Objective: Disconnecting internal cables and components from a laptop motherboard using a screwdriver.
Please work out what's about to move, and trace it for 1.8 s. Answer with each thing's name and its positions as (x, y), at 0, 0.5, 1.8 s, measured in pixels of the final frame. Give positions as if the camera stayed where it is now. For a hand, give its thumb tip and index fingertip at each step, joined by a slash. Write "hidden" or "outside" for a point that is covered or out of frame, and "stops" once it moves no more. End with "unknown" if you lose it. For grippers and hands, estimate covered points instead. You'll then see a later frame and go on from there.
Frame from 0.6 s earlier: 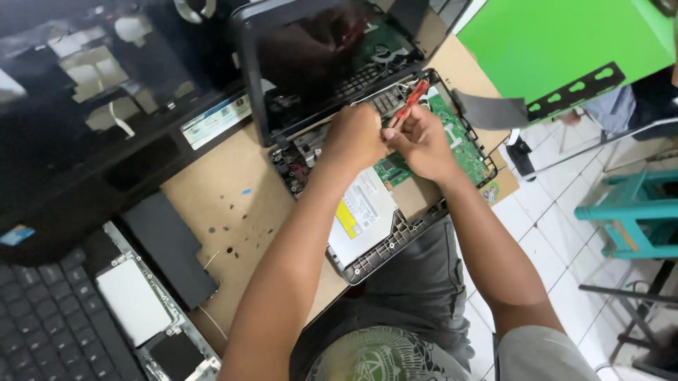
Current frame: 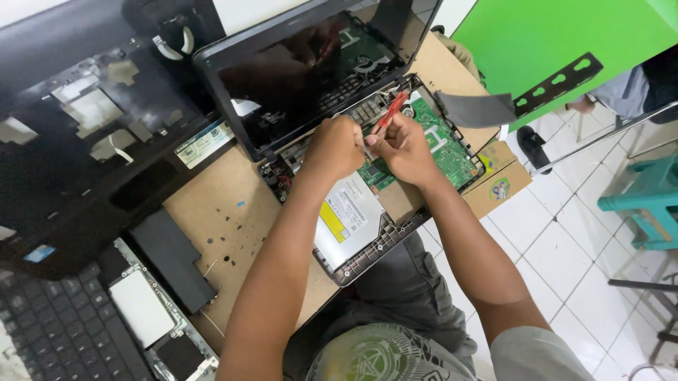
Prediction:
left hand: (357, 146)/(356, 158) (360, 150)/(366, 150) (378, 167)/(372, 148)
right hand: (365, 137)/(369, 132) (367, 139)/(371, 133) (381, 144)/(386, 141)

